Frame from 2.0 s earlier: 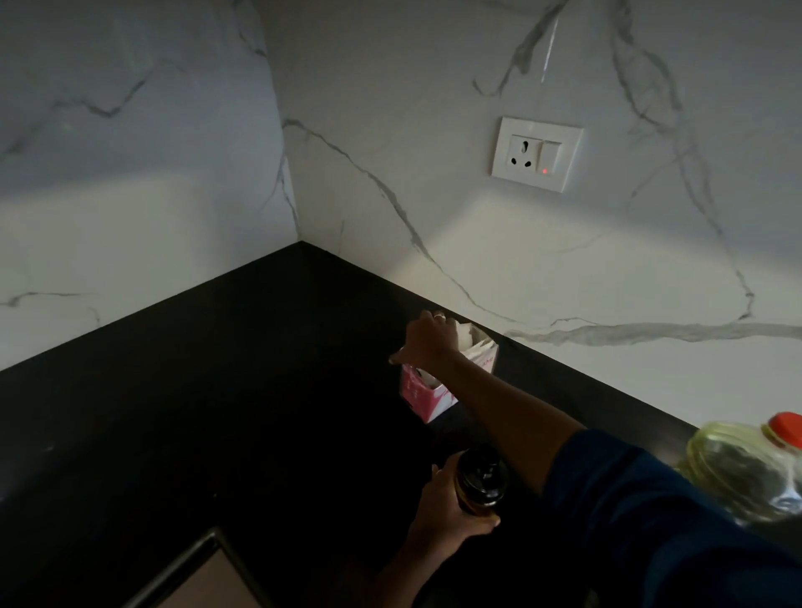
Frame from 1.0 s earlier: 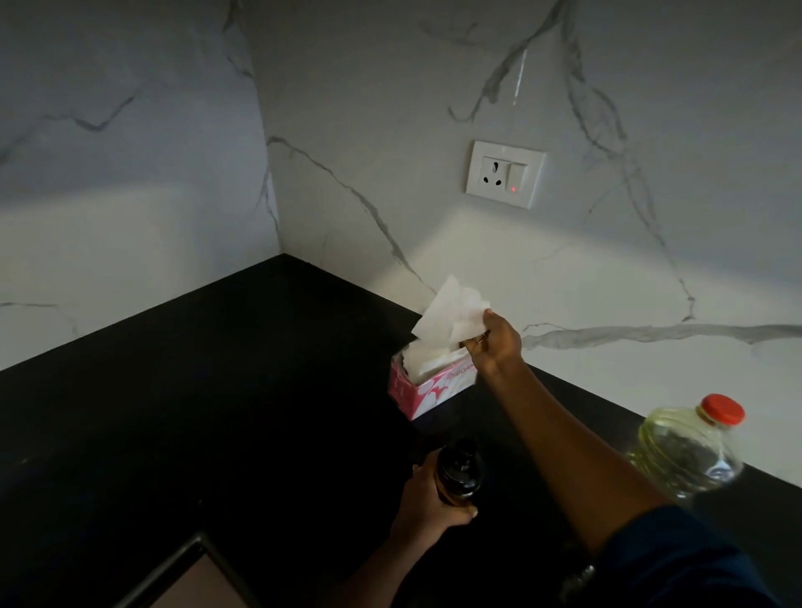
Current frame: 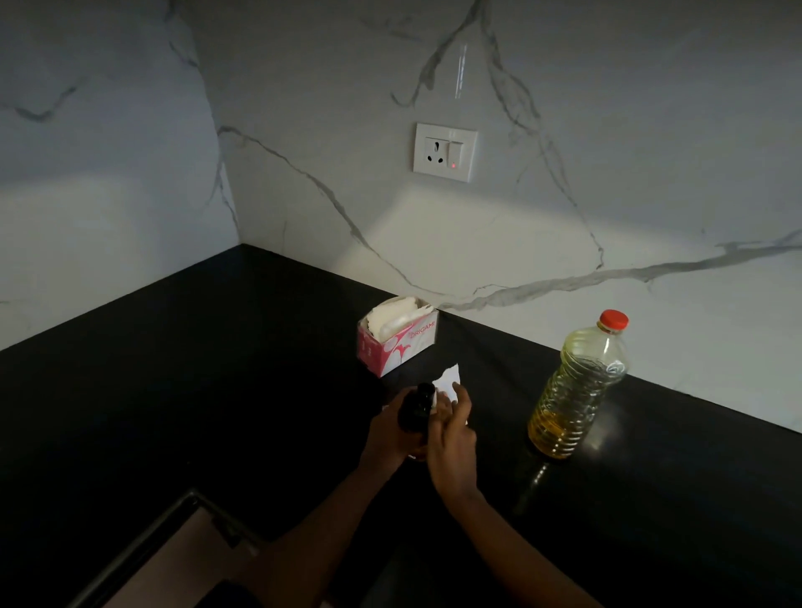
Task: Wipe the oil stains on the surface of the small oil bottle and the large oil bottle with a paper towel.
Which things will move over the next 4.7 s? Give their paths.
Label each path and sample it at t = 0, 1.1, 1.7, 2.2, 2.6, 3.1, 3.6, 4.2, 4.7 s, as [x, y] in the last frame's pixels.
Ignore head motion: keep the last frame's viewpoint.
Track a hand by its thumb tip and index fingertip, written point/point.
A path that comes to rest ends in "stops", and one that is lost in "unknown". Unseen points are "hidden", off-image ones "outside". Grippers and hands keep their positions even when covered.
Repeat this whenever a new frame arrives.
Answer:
white paper towel: [447, 382] [438, 403] [442, 429] [447, 403] [441, 393] [464, 396] [466, 394] [478, 395] [464, 404]
small oil bottle with black cap: [419, 420] [420, 423] [426, 423] [433, 417] [444, 424] [442, 416] stops
left hand: [434, 418]/[417, 388] [436, 429]/[413, 389] [439, 423]/[417, 388] [442, 417]/[421, 383] [460, 440]/[435, 396] [461, 420]/[453, 408] [462, 430]/[440, 397] [464, 445]/[433, 389] [465, 431]/[443, 401]
right hand: [435, 406]/[454, 379] [439, 416]/[440, 399] [437, 389]/[425, 395] [448, 406]/[446, 396] [458, 396]/[448, 393] [461, 406]/[461, 400] [463, 405]/[465, 398] [479, 412]/[476, 402] [471, 405]/[470, 390]

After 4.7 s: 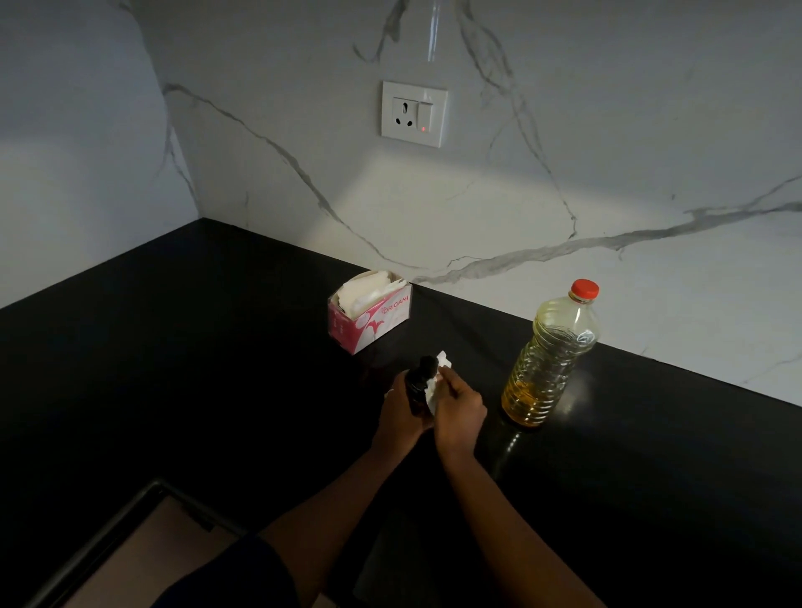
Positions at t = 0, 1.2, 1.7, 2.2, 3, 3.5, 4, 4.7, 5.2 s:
white paper towel: [437, 379] [444, 420] [448, 387] [451, 383] [446, 387] [429, 413] [436, 395] [429, 374] [427, 388]
small oil bottle with black cap: [421, 389] [426, 401] [424, 396] [418, 395] [413, 394] [416, 396] [413, 398] [411, 398] [399, 396]
left hand: [439, 405]/[416, 376] [431, 385]/[421, 364] [428, 384]/[420, 361] [426, 387]/[420, 359] [408, 375]/[414, 356] [418, 385]/[411, 354] [416, 387]/[410, 356] [410, 389]/[417, 355] [394, 368]/[398, 354]
right hand: [444, 379]/[443, 364] [447, 418]/[426, 417] [450, 397]/[428, 396] [438, 392]/[436, 376] [435, 386]/[435, 375] [438, 416]/[417, 412] [441, 404]/[420, 401] [429, 370]/[412, 380] [426, 384]/[424, 376]

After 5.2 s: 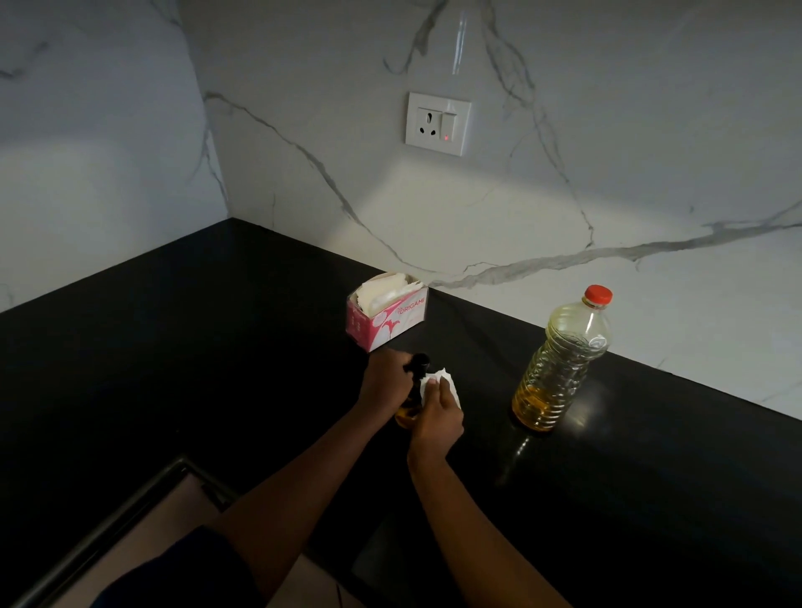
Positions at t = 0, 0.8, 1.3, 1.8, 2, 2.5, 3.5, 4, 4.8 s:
white paper towel: [440, 385] [426, 412] [434, 366] [441, 371] [425, 364] [447, 375] [442, 389] [437, 368] [428, 417]
left hand: [409, 363]/[412, 351] [410, 380]/[406, 356] [409, 378]/[413, 362] [403, 375]/[413, 356] [405, 382]/[399, 337] [405, 370]/[410, 360] [420, 373]/[414, 375] stops
right hand: [438, 381]/[437, 374] [428, 410]/[416, 406] [433, 377]/[417, 374] [428, 380]/[432, 368] [432, 369]/[414, 360] [440, 384]/[439, 370] [434, 392]/[440, 383] [440, 382]/[431, 372] [434, 410]/[425, 409]

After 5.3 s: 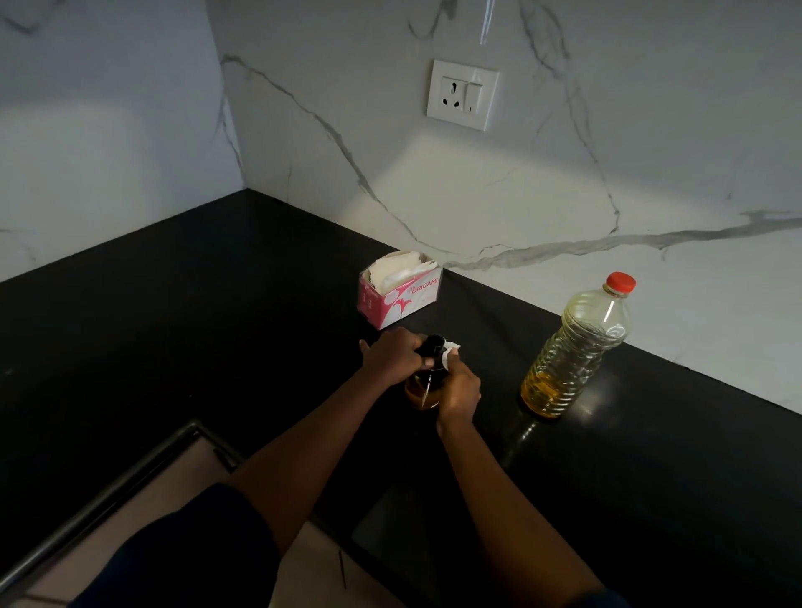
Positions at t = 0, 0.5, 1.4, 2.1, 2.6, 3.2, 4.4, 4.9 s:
white paper towel: [449, 352] [444, 349] [451, 344] [442, 335] [454, 355] [442, 380] [443, 332] [442, 377]
left hand: [431, 359]/[427, 338] [421, 356]/[426, 344] [440, 357]/[424, 360] [427, 352]/[425, 350] [418, 337]/[416, 337] [440, 349]/[418, 346] [424, 344]/[420, 350] [422, 345]/[420, 339]
right hand: [453, 355]/[435, 356] [449, 359]/[433, 352] [450, 351]/[438, 349] [445, 347]/[429, 344] [449, 359]/[433, 357] [441, 383]/[430, 378] [447, 346]/[432, 347] [448, 380]/[436, 376]

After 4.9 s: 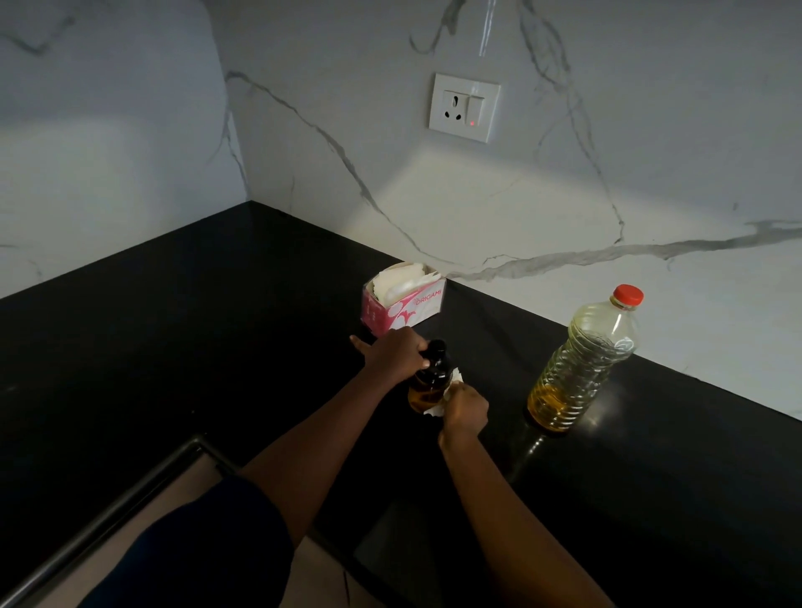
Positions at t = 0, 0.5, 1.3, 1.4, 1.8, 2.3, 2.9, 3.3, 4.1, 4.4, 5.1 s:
white paper towel: [447, 391] [483, 350] [668, 310] [647, 301] [635, 308] [636, 321] [624, 312] [629, 319] [631, 328] [644, 333] [658, 348]
small oil bottle with black cap: [429, 379] [431, 380] [470, 369] stops
large oil bottle with red cap: [583, 362] [583, 362] [585, 363] [580, 362] [579, 364] [582, 361] [584, 366] [585, 369] [584, 372] [593, 379] [595, 386]
left hand: [427, 358]/[424, 352] [426, 363]/[422, 347] [625, 347]/[600, 288] [623, 328]/[612, 299] [621, 331]/[604, 299] [628, 345]/[596, 296] [609, 331]/[599, 295] [619, 353]/[602, 302] [610, 330]/[598, 309] [637, 365]/[608, 320] [635, 368]/[612, 320]
right hand: [453, 394]/[441, 390] [494, 353]/[484, 345] [682, 322]/[672, 309] [653, 314]/[638, 303] [631, 319]/[644, 307] [637, 311]/[622, 296] [617, 308]/[634, 302] [622, 324]/[634, 308] [597, 341]/[609, 329] [627, 344]/[631, 330] [652, 354]/[663, 340]

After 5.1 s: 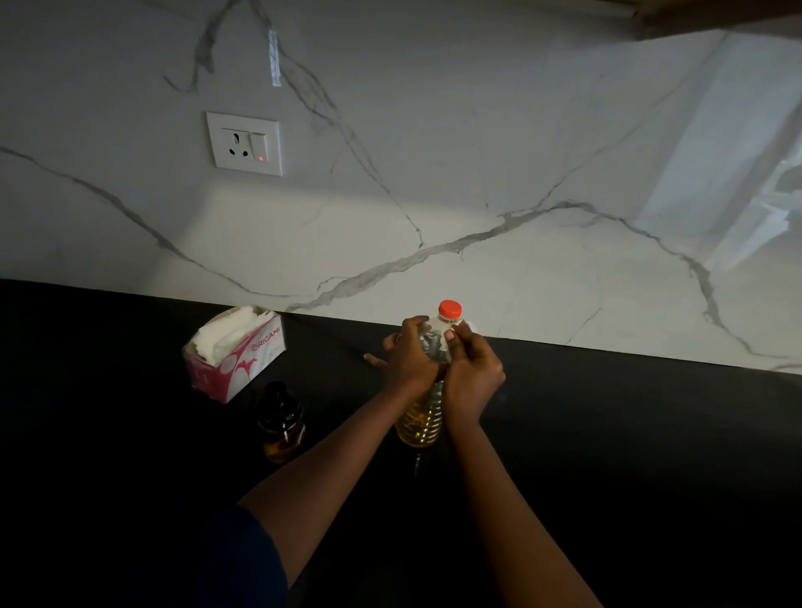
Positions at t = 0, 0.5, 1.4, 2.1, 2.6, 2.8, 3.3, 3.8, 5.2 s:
white paper towel: [459, 331] [450, 328] [460, 345] [450, 406] [459, 376] [461, 346] [460, 372] hidden [448, 359]
left hand: [450, 352]/[425, 316] [453, 342]/[421, 323] [440, 329]/[425, 308] [449, 330]/[435, 323] [447, 328]/[435, 326] [448, 330]/[432, 319] [448, 331]/[431, 310] [450, 332]/[435, 323] [443, 318]/[427, 306]
right hand: [456, 337]/[461, 323] [455, 327]/[456, 320] [469, 352]/[467, 335] [450, 412]/[444, 400] [465, 378]/[461, 363] [470, 346]/[462, 332] [461, 376]/[445, 366] [454, 330]/[439, 338] [453, 364]/[452, 347]

